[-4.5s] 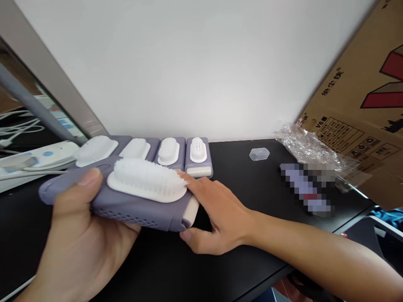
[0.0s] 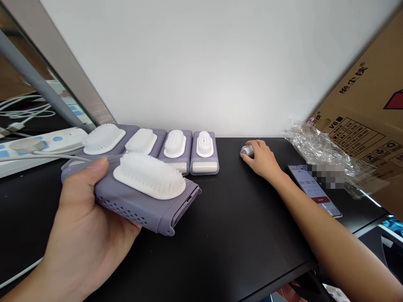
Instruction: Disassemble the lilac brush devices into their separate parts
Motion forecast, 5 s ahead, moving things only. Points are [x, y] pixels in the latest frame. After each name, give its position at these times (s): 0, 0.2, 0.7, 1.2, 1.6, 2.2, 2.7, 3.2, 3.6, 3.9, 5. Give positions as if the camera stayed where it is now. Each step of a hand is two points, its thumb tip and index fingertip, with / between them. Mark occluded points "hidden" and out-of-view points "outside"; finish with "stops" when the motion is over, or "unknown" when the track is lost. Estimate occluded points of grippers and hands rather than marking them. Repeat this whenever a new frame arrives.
lilac brush device body: hidden [138, 200] [142, 199] [160, 228] [167, 214] [179, 216] [189, 197] [189, 185] [177, 191] [178, 195] [177, 196]
small white lint roller: [247, 151] [256, 150] [263, 153] stops
lilac end cap: hidden [73, 168] [70, 174] [131, 172] [151, 160] [212, 182] [224, 165] [225, 169] [215, 190] [216, 193] [215, 196]
white bristle brush head: hidden [150, 176] [154, 176] [184, 209] [191, 203] [187, 249] [190, 198] [191, 182] [173, 191] [174, 196] [170, 197]
right hand: [244, 152]/[246, 144] [252, 153]/[255, 146] [234, 157]/[234, 146] [200, 226]/[186, 183] [198, 224]/[186, 175] [217, 198]/[210, 166] [223, 172]/[228, 182] [220, 165]/[221, 177] [209, 193]/[196, 182] [206, 195]/[199, 183] [209, 200]/[203, 191]

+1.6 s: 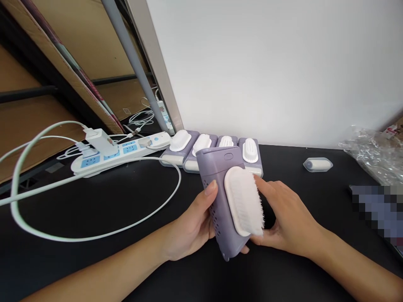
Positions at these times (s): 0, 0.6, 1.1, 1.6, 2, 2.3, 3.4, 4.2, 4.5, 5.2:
lilac brush device body: [225, 206] [239, 210] [241, 195] [239, 185] [230, 188] [230, 192] [229, 193] [227, 191] [226, 187] [225, 181]
lilac end cap: [220, 159] [268, 186] [276, 172] [274, 176] [263, 195] [264, 198] [262, 201] [264, 200] [265, 199] [265, 197]
white bristle brush head: [244, 201] [246, 240] [243, 197] [241, 183] [226, 188] [228, 192] [224, 192] [223, 190] [222, 187] [222, 180]
left hand: [212, 179]/[247, 186] [242, 210]/[257, 218] [229, 176]/[243, 183] [219, 165]/[231, 164] [211, 158]/[219, 161] [212, 160]/[219, 165] [207, 160]/[216, 164] [208, 157]/[216, 163] [207, 155]/[212, 162] [202, 149]/[199, 171]
right hand: [244, 223]/[241, 175] [272, 202]/[267, 171] [275, 179]/[276, 190] [270, 172]/[267, 184] [259, 196]/[245, 184] [256, 198]/[247, 185] [258, 203]/[251, 193] [258, 207]/[250, 195] [258, 203]/[251, 193] [261, 195]/[255, 192]

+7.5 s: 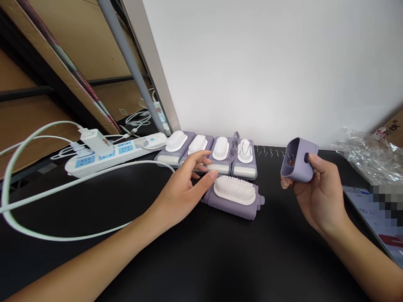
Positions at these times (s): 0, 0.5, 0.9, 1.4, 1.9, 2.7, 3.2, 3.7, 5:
lilac end cap: [299, 160] [283, 169] [271, 174] [380, 127] [330, 154] [275, 185] [325, 142] [293, 153] [293, 153]
metal coil spring: [264, 153] [241, 168] [232, 168] [311, 92] hidden hidden [238, 173] [246, 178] hidden
lilac slotted pusher plate: [236, 143] [207, 166] [196, 166] [251, 172] [298, 177] stops
left hand: [216, 171]/[211, 157] [210, 175]/[207, 140] [190, 145]/[203, 148] [256, 162]/[236, 144] [320, 153]/[298, 155] [254, 182]/[252, 183] [258, 180]/[272, 181] [273, 193]/[284, 196] [212, 169]/[224, 168]
right hand: [307, 153]/[291, 162] [281, 167]/[272, 169] [271, 185]/[265, 162] [331, 134]/[354, 121] unknown

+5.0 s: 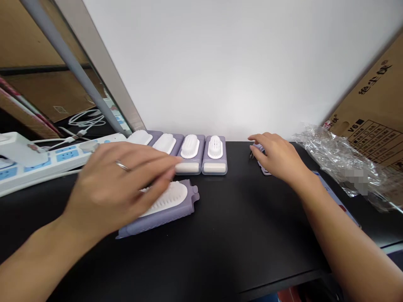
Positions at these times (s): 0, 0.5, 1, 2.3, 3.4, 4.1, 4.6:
lilac brush device body: [162, 210] [157, 208] [172, 209] [189, 194] [201, 231] [180, 196] [185, 193]
white bristle brush head: [165, 197] [154, 197] [161, 197] [207, 179] hidden [208, 194] [229, 172]
left hand: [169, 169]/[181, 166] [166, 208]/[179, 170] [168, 230]/[187, 161] [205, 205]/[190, 157] [251, 300]/[194, 179] [179, 174]/[196, 146] [172, 154]/[191, 142]

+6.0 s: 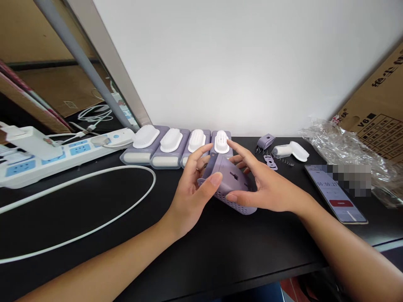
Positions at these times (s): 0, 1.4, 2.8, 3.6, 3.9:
lilac brush device body: [232, 183] [247, 145] stops
lilac brush device: [221, 143] [229, 171] [172, 153] [164, 149] [166, 150]
clear plastic roller cover: hidden hidden [217, 188] [238, 157] [251, 140]
left hand: [219, 171]/[215, 146] [208, 163]/[216, 158] [159, 147]/[191, 140] [146, 127]/[174, 127] [147, 127]/[174, 127]
right hand: [226, 198]/[226, 140] [224, 188]/[231, 153] [201, 206]/[211, 169] [229, 164]/[243, 147] [241, 146]/[255, 130]

